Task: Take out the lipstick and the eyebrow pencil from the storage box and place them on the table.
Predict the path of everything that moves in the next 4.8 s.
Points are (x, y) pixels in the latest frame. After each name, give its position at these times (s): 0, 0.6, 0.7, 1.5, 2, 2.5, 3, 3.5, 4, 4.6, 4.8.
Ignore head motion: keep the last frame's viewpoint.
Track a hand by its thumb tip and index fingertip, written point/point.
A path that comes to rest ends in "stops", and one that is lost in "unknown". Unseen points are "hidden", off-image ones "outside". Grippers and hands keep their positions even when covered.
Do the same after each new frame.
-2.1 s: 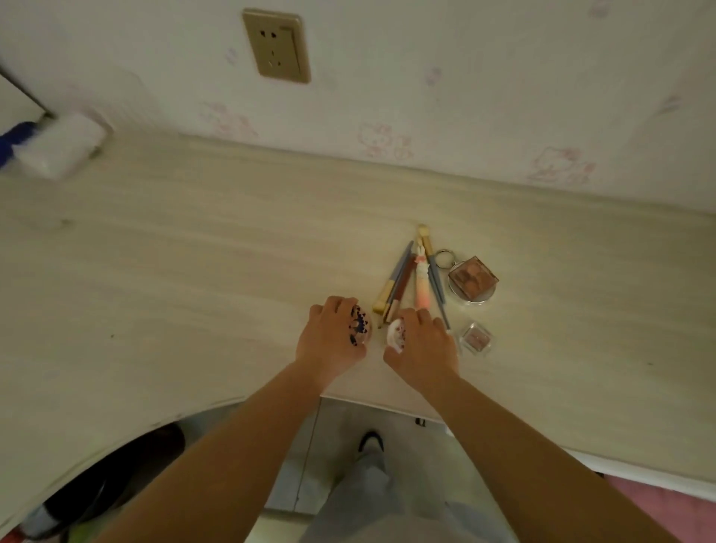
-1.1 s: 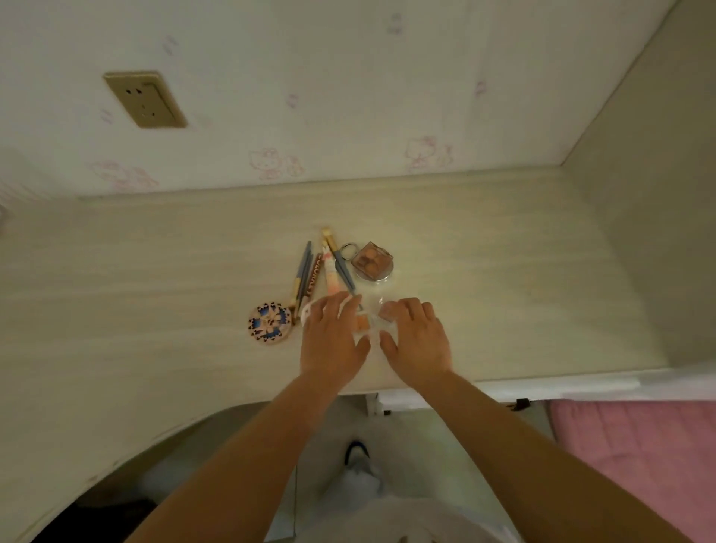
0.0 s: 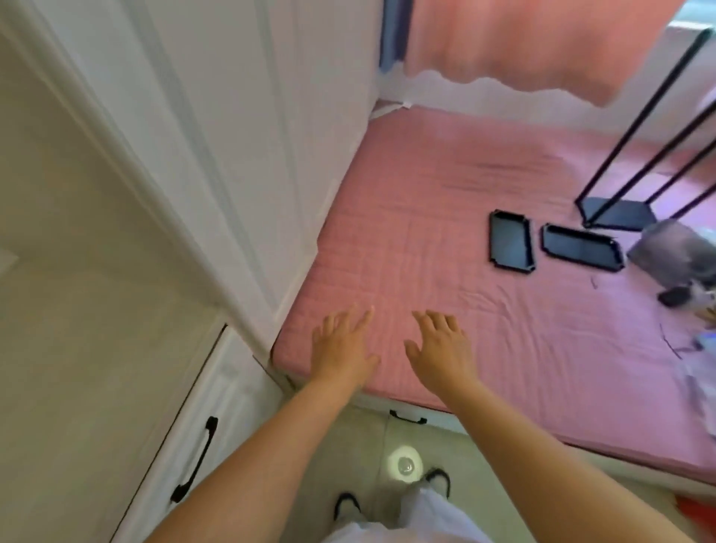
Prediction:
bunch of eyebrow pencils and red Colorkey lip tube: hidden hidden hidden outside outside outside (679, 383) (680, 400) (683, 395) (703, 387) outside
left hand: (384, 349)/(374, 300) (622, 376)/(622, 324) (695, 395)/(696, 342) outside outside outside (707, 393)/(687, 381) (691, 386)/(683, 386) (695, 389)/(693, 386) outside/(714, 384) outside
right hand: (410, 335)/(419, 305) (660, 373)/(671, 352) outside outside outside outside outside outside outside/(715, 439) outside outside

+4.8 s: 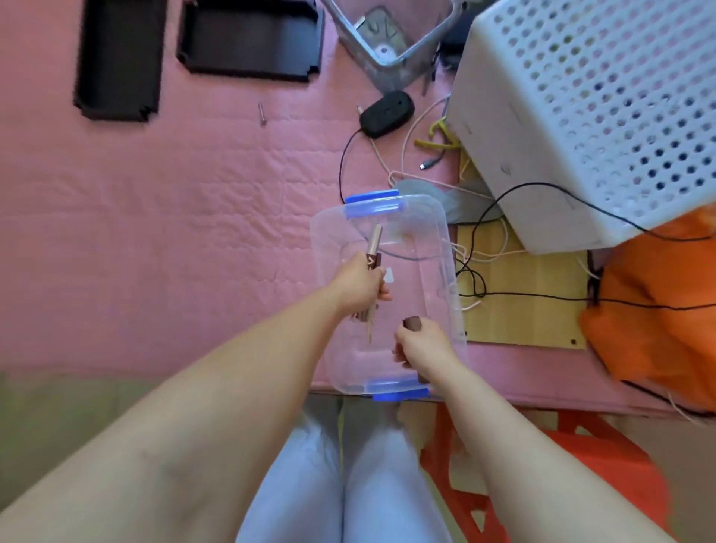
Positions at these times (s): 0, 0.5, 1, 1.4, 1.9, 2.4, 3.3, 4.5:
bunch of eyebrow pencils and red Colorkey lip tube: (373, 271) (151, 339) outside hidden outside outside outside outside
brown cosmetic tube: (412, 326) (260, 326) outside outside outside outside outside hidden
left hand: (379, 266)/(380, 269) (157, 354)/(156, 350) outside unknown
right hand: (397, 335)/(394, 341) (233, 372)/(236, 399) outside outside outside outside outside outside

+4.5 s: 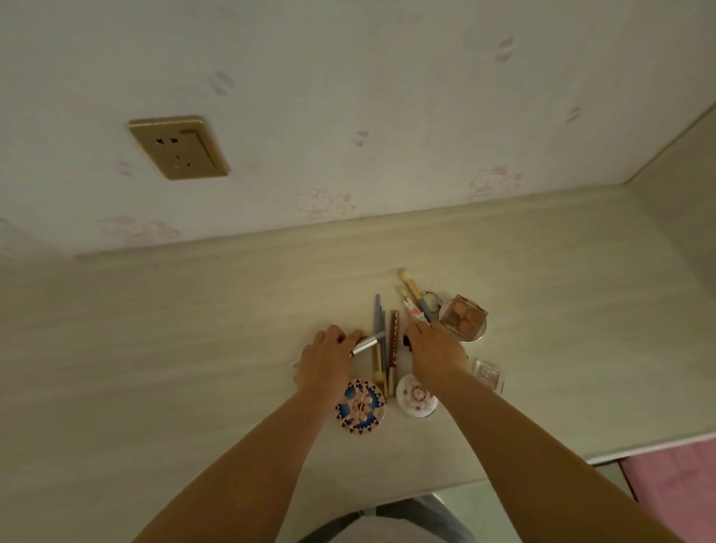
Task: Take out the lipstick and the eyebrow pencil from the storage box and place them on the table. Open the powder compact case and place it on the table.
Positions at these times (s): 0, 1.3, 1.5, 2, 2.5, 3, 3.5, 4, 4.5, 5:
rose-gold compact with blue patterned lid: (360, 406) (367, 407) (369, 406) (263, 356) (191, 333) (184, 332) (175, 412) (183, 477) (197, 424) (201, 432)
black lipstick tube: (407, 341) (397, 351) (393, 350) (410, 342) stops
left hand: (343, 355)/(360, 321) (382, 433)/(372, 366) (379, 428)/(370, 368) (290, 368)/(261, 331) (208, 341)/(186, 301) (173, 318)/(193, 306) (174, 404)/(178, 373) (206, 488)/(162, 448) (223, 439)/(192, 403) (223, 443)/(190, 416)
right hand: (421, 343)/(409, 323) (393, 348)/(391, 335) (395, 348)/(387, 335) (290, 336)/(282, 342) (199, 307)/(181, 334) (173, 343)/(178, 301) (170, 431)/(154, 384) (186, 448)/(166, 461) (204, 410)/(195, 389) (199, 423)/(192, 396)

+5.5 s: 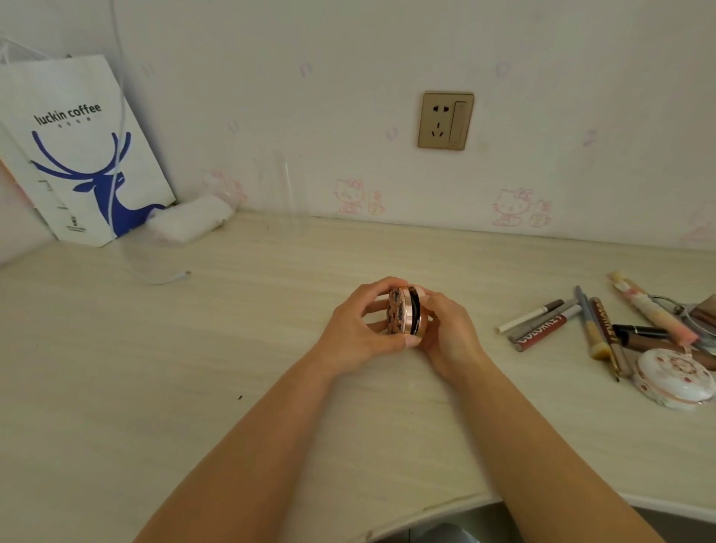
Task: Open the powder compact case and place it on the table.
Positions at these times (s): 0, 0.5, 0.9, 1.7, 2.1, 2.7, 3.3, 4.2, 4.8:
rose-gold compact with blue patterned lid: (406, 311) (404, 307) (399, 314) (400, 299) (398, 263) (402, 234) stops
silver round compact with key ring: (703, 325) (703, 325) (703, 325) (703, 325) (703, 325) (703, 325) (703, 325) (703, 325) outside
square brown eyeshadow palette: (707, 310) (707, 310) (707, 310) (707, 310) hidden hidden hidden outside (714, 295)
left hand: (417, 338)/(408, 281) (411, 323)/(399, 271) (403, 315)/(390, 271) (393, 297)/(390, 277) (386, 255)/(385, 266) (391, 222)/(389, 231) (394, 231)/(372, 227) outside outside
right hand: (413, 301)/(391, 293) (421, 290)/(404, 283) (427, 306)/(413, 300) (404, 307)/(410, 295) (399, 272)/(407, 265) (407, 241)/(412, 234) (423, 249)/(427, 232) outside (713, 339)/outside

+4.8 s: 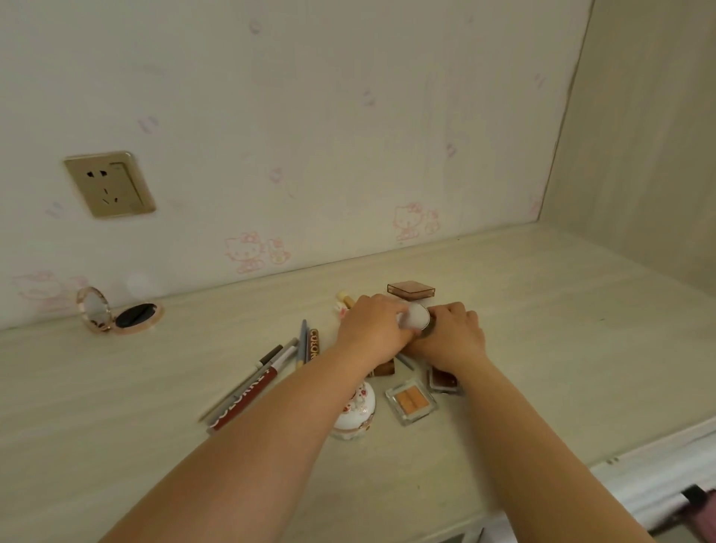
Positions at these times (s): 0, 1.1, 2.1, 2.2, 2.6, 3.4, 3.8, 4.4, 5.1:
silver round compact with key ring: (414, 318) (221, 310) (73, 410) (82, 407) (72, 412) (85, 401) (92, 394) (151, 366) (179, 350)
left hand: (418, 329)/(415, 321) (207, 295)/(202, 275) (81, 416)/(68, 372) (86, 413)/(70, 372) outside/(40, 370) outside (30, 391)/(20, 365) (126, 398)/(117, 355) (128, 361)/(145, 354)
right hand: (403, 335)/(420, 315) (215, 306)/(222, 272) (82, 390)/(24, 409) (87, 390)/(32, 407) (104, 387)/(35, 407) (138, 368)/(79, 396) (78, 417)/(134, 357) (129, 384)/(176, 330) (161, 374)/(192, 341)

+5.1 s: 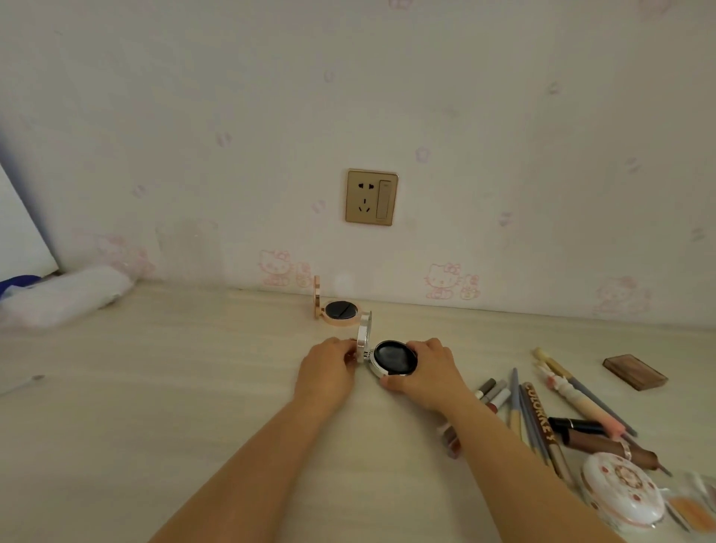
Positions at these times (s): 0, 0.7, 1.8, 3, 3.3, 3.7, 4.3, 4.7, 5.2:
white round floral compact: (622, 492) (622, 492) (622, 492) (576, 452) (447, 402) (380, 398) (385, 401) (384, 398) (383, 389)
silver round compact with key ring: (388, 357) (403, 317) (399, 311) stops
left hand: (351, 353)/(358, 350) (394, 314)/(382, 321) (448, 405)/(451, 410) (613, 478)/(553, 394) (457, 384)/(442, 369) (390, 379)/(377, 377) (401, 398)/(375, 392) (401, 398)/(369, 390) (380, 374)/(360, 369)
right hand: (380, 376)/(399, 352) (401, 335)/(404, 313) (473, 390)/(455, 367) (614, 456)/(586, 420) (458, 391)/(444, 368) (406, 368)/(382, 376) (410, 367)/(377, 400) (416, 367)/(380, 399) (424, 368)/(382, 388)

